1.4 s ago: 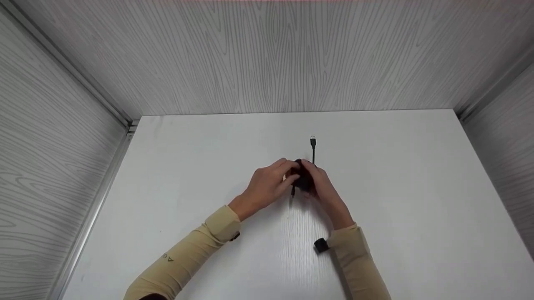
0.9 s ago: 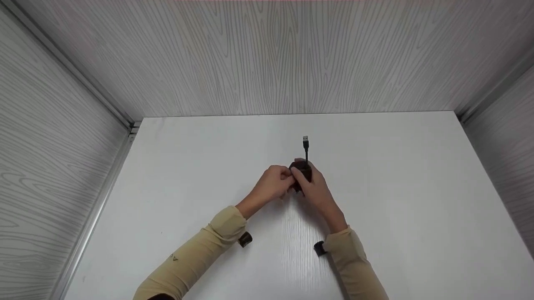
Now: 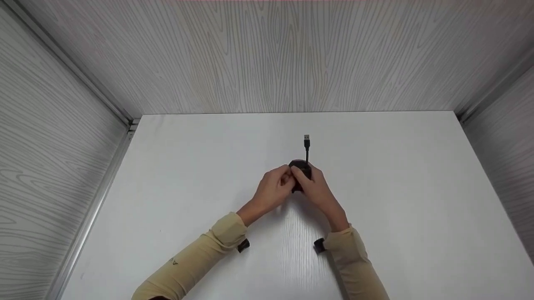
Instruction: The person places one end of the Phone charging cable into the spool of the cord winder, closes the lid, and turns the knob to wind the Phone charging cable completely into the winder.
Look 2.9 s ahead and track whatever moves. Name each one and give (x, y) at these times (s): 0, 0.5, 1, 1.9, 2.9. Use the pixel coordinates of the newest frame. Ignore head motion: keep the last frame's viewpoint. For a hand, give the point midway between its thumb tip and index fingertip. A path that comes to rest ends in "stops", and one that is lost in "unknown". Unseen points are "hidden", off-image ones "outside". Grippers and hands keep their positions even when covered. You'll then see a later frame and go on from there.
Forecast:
black USB charging cable: (307, 150) (308, 151) (322, 151) (318, 158) (318, 172)
right hand: (288, 166) (290, 168) (297, 159) (294, 164) (321, 170)

